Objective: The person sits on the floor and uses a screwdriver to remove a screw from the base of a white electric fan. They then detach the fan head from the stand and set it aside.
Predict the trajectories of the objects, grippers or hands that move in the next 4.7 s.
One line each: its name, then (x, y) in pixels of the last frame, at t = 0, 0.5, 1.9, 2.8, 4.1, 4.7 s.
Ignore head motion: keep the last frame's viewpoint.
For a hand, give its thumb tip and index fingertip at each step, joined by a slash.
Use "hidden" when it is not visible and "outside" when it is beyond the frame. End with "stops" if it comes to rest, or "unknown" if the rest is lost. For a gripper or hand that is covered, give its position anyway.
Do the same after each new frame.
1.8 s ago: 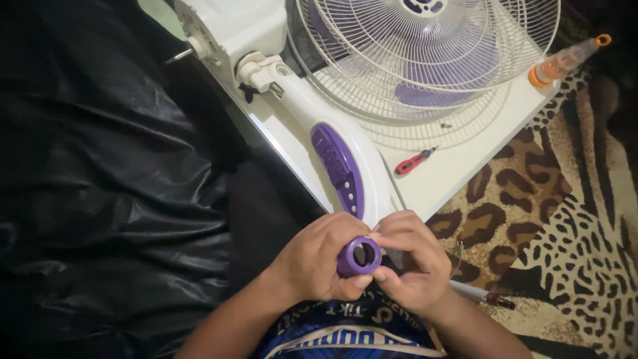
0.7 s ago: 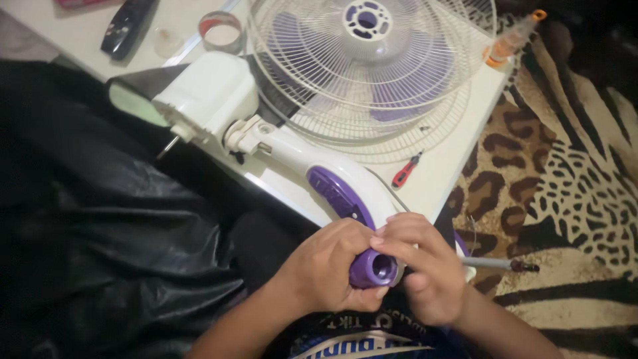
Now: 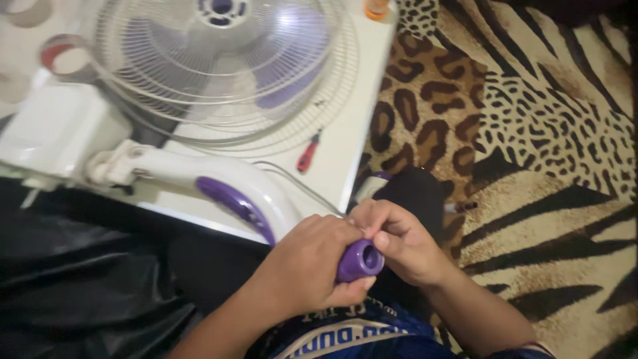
purple plastic locking collar: (361, 260) (488, 247) (418, 267) (441, 230) (449, 152) (431, 149)
left hand: (369, 282)/(363, 236) (498, 267)/(479, 228) (422, 286)/(416, 249) (444, 246)/(435, 212) (456, 161)/(444, 141) (437, 159)/(427, 141)
right hand: (379, 237)/(374, 238) (506, 265)/(489, 234) (441, 158)/(442, 160) (398, 158)/(398, 159) (439, 167)/(436, 157) (441, 170)/(433, 160)

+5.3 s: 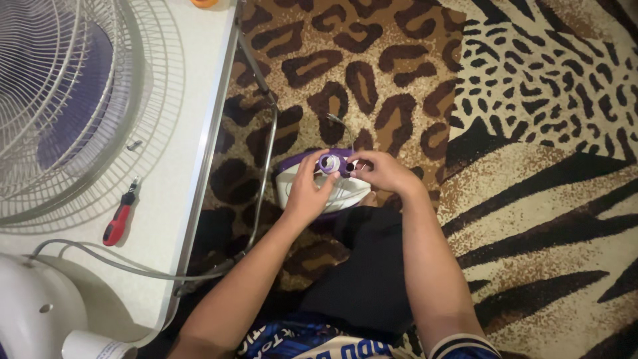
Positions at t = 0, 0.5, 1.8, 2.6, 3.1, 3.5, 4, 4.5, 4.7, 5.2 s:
purple plastic locking collar: (330, 164) (344, 169) (283, 211) (270, 225) (280, 218) (356, 167) (370, 161) (366, 158) (367, 157) (372, 153)
left hand: (337, 173)/(325, 150) (348, 181)/(342, 157) (286, 220)/(275, 197) (274, 233)/(262, 210) (286, 228)/(273, 204) (351, 190)/(337, 156) (352, 167)/(354, 162) (347, 159)/(347, 169) (349, 165)/(346, 170) (352, 164)/(346, 170)
right hand: (353, 176)/(350, 162) (364, 169)/(356, 160) (342, 175)/(347, 163) (334, 164)/(345, 166) (350, 174)/(359, 162) (352, 167)/(356, 155) (366, 160)/(366, 154) (354, 162)/(357, 154) (357, 159)/(359, 152) (360, 151)/(365, 146)

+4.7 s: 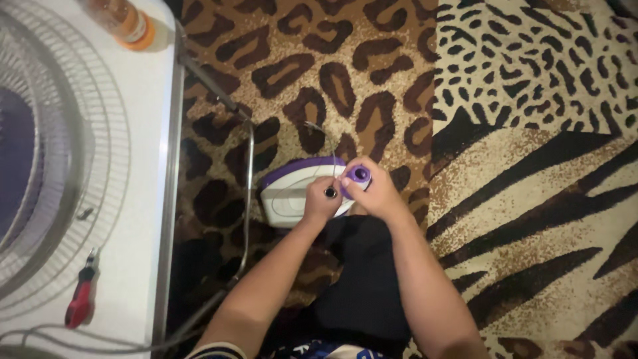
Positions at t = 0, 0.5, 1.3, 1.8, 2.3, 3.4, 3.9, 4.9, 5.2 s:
left hand: (340, 180)/(336, 186) (343, 178)/(337, 185) (348, 195)/(346, 188) (343, 182)/(339, 185) (347, 182)/(336, 179) (342, 188)/(336, 185) stops
right hand: (346, 181)/(348, 173) (349, 173)/(353, 166) (342, 177)/(346, 169) (341, 177)/(344, 168) (344, 169)/(349, 161) stops

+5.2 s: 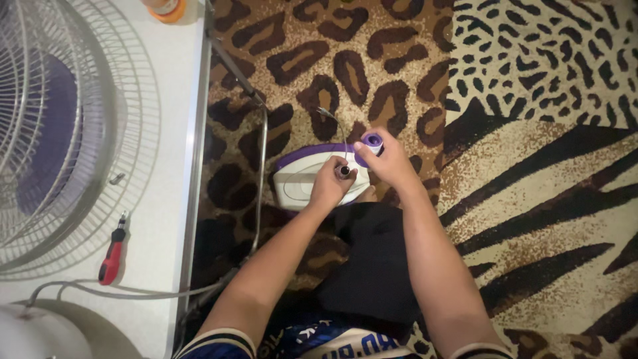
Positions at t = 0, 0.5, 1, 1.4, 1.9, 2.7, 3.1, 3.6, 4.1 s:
purple plastic locking collar: (370, 146) (370, 147) (355, 159) (350, 162) stops
left hand: (356, 173)/(346, 166) (355, 176)/(351, 159) (353, 184)/(334, 163) (347, 181)/(335, 162) (351, 183)/(334, 159) (353, 180)/(340, 156) (352, 185)/(336, 148) stops
right hand: (358, 147)/(365, 139) (358, 146)/(365, 139) (344, 168)/(348, 153) (341, 176)/(345, 154) (352, 180)/(348, 153) (354, 177)/(353, 157) (366, 171)/(353, 151) (367, 166)/(358, 145) (367, 168)/(360, 142)

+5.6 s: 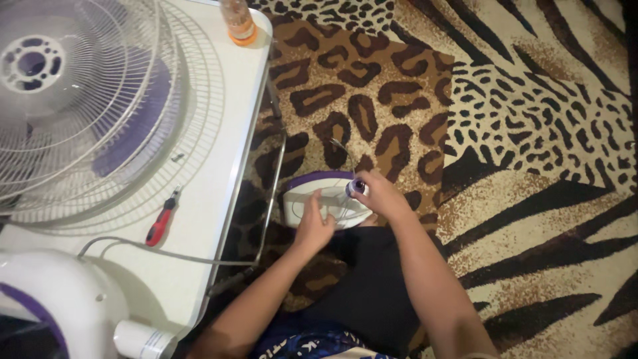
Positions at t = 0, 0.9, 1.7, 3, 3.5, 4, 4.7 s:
purple plastic locking collar: (356, 187) (360, 185) hidden hidden hidden (365, 184) (370, 183)
left hand: (329, 215)/(318, 188) (321, 265)/(319, 231) (314, 267)/(313, 235) (287, 287)/(283, 254) (284, 301)/(283, 268) (288, 298)/(289, 264) (318, 307)/(323, 273)
right hand: (355, 195)/(355, 179) (356, 199)/(365, 183) (356, 190)/(363, 180) (363, 194)/(361, 182) (364, 195)/(363, 183) (364, 200)/(366, 174) (360, 174)/(365, 175)

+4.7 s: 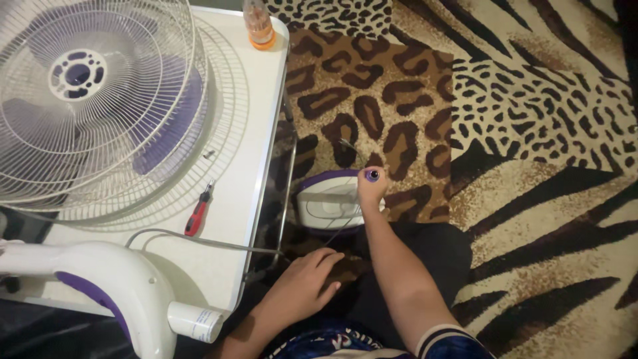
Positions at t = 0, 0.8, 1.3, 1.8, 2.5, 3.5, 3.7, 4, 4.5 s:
left hand: (338, 286)/(340, 255) (330, 300)/(332, 266) (326, 307)/(328, 273) (321, 309)/(322, 275) (314, 309)/(315, 274) (312, 307)/(313, 273) (310, 306)/(310, 273) (307, 305)/(307, 272) (331, 288)/(335, 258)

